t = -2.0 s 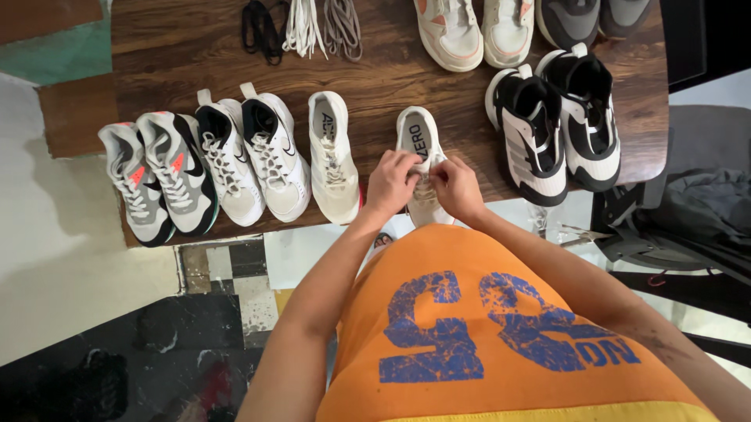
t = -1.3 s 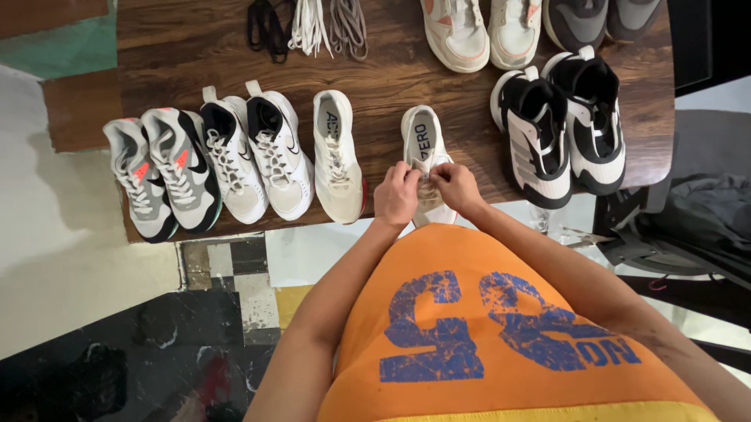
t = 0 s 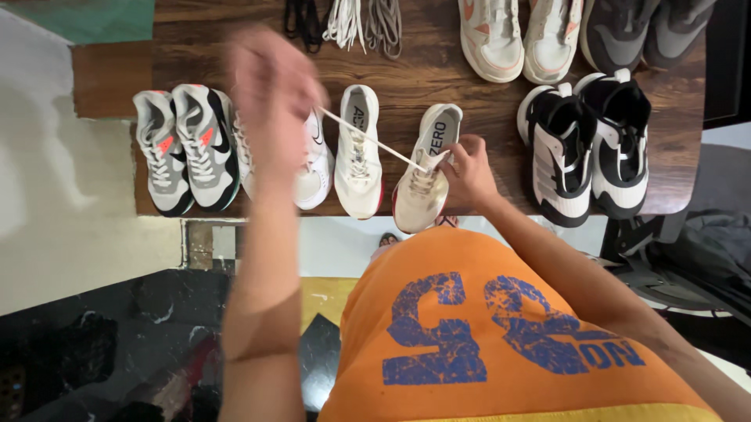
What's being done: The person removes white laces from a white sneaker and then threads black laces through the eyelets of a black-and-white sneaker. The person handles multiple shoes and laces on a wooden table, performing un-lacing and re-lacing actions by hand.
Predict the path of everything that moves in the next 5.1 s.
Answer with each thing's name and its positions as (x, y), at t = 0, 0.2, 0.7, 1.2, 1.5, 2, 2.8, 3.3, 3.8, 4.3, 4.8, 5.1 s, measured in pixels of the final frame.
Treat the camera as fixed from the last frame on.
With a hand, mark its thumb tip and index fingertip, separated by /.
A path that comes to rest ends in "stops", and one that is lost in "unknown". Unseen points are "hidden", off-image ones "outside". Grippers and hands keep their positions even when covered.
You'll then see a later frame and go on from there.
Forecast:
white Adizero sneaker: (427, 169) (426, 168) (431, 160) (442, 164) (442, 164) (442, 164) (430, 169) (430, 167) (425, 168) stops
white shoelace: (405, 159) (397, 157) (421, 165) (434, 170) (438, 182) (445, 179) (427, 180) stops
left hand: (284, 62)/(290, 67) (296, 32)/(286, 23) (425, 186)/(413, 179) (416, 175)/(426, 184) (409, 203)/(413, 209) (441, 189)/(443, 174) (417, 179)/(418, 175) (422, 176)/(420, 172) stops
right hand: (440, 164)/(443, 148) (443, 160)/(445, 149) (448, 156)/(453, 141) (457, 206)/(455, 203) (544, 182)/(546, 176) (474, 209)/(470, 192) (437, 174)/(439, 168) (434, 172)/(435, 169) (430, 171)/(434, 168) (432, 171)/(434, 168) (437, 170)/(435, 164) (433, 177)/(432, 169)

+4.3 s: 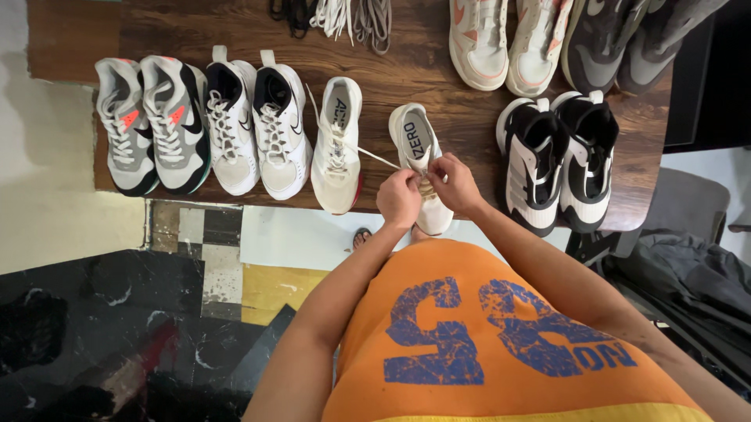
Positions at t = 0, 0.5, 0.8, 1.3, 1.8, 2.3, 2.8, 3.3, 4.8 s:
white shoelace: (424, 182) (422, 180) (423, 181) (430, 184) (457, 170) (462, 168) (436, 181) (432, 183) (432, 177)
left hand: (417, 178)/(415, 177) (421, 179)/(418, 178) (420, 177)/(415, 178) (426, 185)/(418, 179) (424, 196)/(420, 175) (429, 166)/(432, 147) (419, 169)/(424, 161) (421, 171)/(423, 164) (386, 131)/(388, 130)
right hand: (430, 175)/(432, 172) (435, 174)/(433, 167) (431, 181)/(430, 173) (448, 165)/(448, 164) outside/(741, 9) (572, 74)/(579, 66) (450, 165)/(451, 161) (440, 169)/(440, 167) (469, 160)/(468, 149)

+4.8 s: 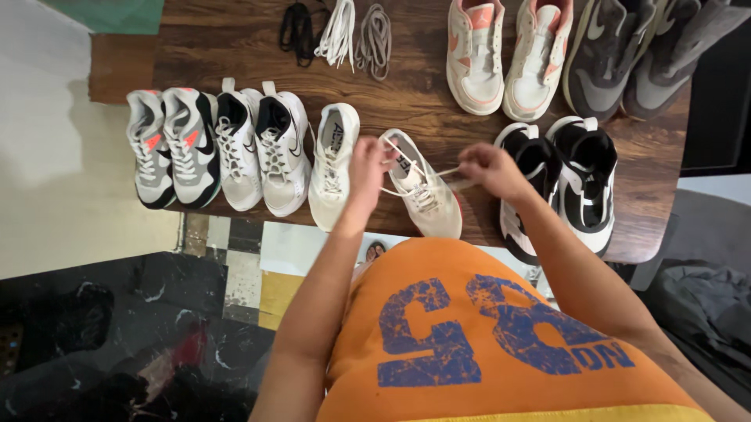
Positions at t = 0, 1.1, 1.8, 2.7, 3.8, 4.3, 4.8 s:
white Adizero sneaker: (424, 186) (423, 171) (428, 173) (419, 185) (429, 176) (433, 176) (425, 172)
left hand: (379, 141)/(381, 141) (414, 195)/(417, 176) (419, 188)/(432, 170) (430, 186)/(429, 179) (398, 185)/(396, 186) (404, 199)/(404, 197) (362, 165)/(365, 162)
right hand: (459, 169)/(458, 160) (441, 177)/(451, 157) (437, 156)/(437, 149) (429, 153)/(432, 148) (439, 182)/(444, 153) (442, 194)/(433, 174) (426, 202)/(425, 195)

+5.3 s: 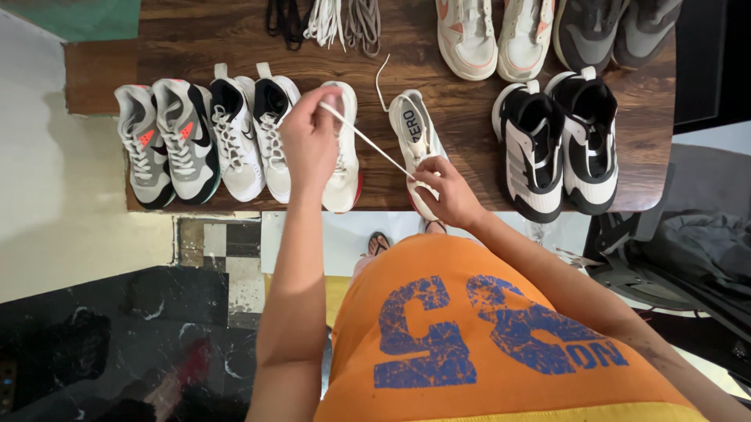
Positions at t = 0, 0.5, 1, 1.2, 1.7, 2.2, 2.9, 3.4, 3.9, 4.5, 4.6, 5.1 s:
white shoelace: (405, 170) (414, 175) (410, 163) (411, 161) (412, 163) (410, 166) (412, 169) (418, 147) (433, 146) (434, 155) (431, 161) (422, 166)
left hand: (332, 100)/(339, 91) (355, 108)/(352, 83) (392, 155)/(396, 147) (396, 153)/(396, 152) (396, 155)/(395, 157) (394, 158)/(392, 161) (403, 160)/(391, 143) (403, 160)/(400, 147) (414, 163)/(423, 142) (420, 151)/(424, 146) stops
right hand: (418, 193)/(413, 181) (425, 177)/(418, 168) (412, 150)/(411, 142) (412, 151)/(411, 143) (412, 153)/(411, 145) (410, 155)/(409, 149) (408, 153)/(407, 151) outside outside (506, 70)/(505, 67) (475, 112)/(475, 107) (436, 146)/(438, 143)

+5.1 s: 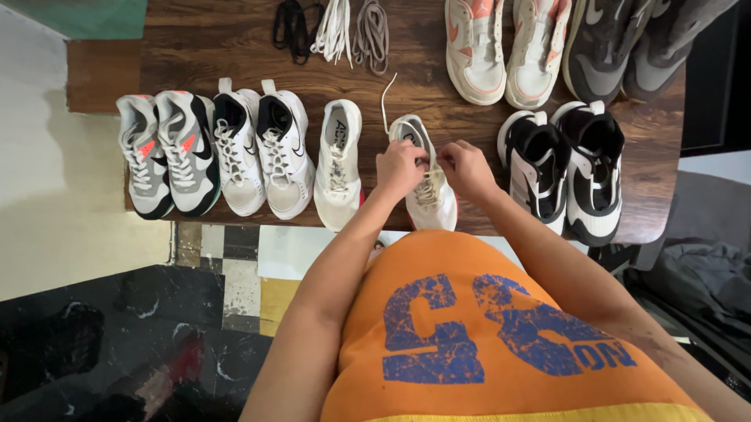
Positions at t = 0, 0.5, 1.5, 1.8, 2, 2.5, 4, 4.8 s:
white shoelace: (426, 179) (426, 179) (422, 169) (419, 157) (420, 158) (425, 168) (413, 172) (414, 174)
left hand: (427, 165)/(427, 160) (425, 165)/(426, 159) (387, 114)/(387, 112) (336, 27)/(342, 26) (392, 25)/(398, 25) (480, 26)/(480, 16) (395, 165)/(396, 161) (390, 165)/(389, 166)
right hand: (441, 161)/(443, 157) (437, 158)/(440, 155) (430, 155)/(435, 151) (435, 153)/(438, 150) (433, 151)/(439, 141) (424, 147)/(425, 141) (408, 156)/(404, 152) (405, 159)/(404, 153)

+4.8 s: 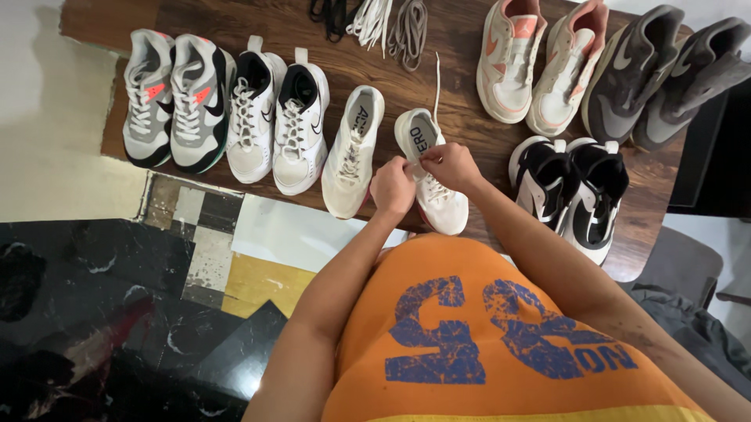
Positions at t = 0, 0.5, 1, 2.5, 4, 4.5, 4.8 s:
white Adizero sneaker: (432, 173) (431, 176) (438, 185) (438, 180) (436, 184) (441, 188) (443, 189)
white shoelace: (431, 181) (431, 183) (442, 163) (443, 165) (442, 172) (447, 182) (451, 183)
left hand: (410, 167)/(408, 168) (414, 166)/(410, 167) (419, 178)/(420, 172) (441, 149)/(439, 153) (432, 160)/(439, 161) (439, 168)/(442, 163) (458, 175)/(454, 151)
right hand: (424, 164)/(423, 158) (422, 168)/(420, 160) (550, 21)/(521, 41) (460, 131)/(466, 119) (450, 142)/(450, 134) (456, 153)/(455, 148) (459, 154)/(455, 148)

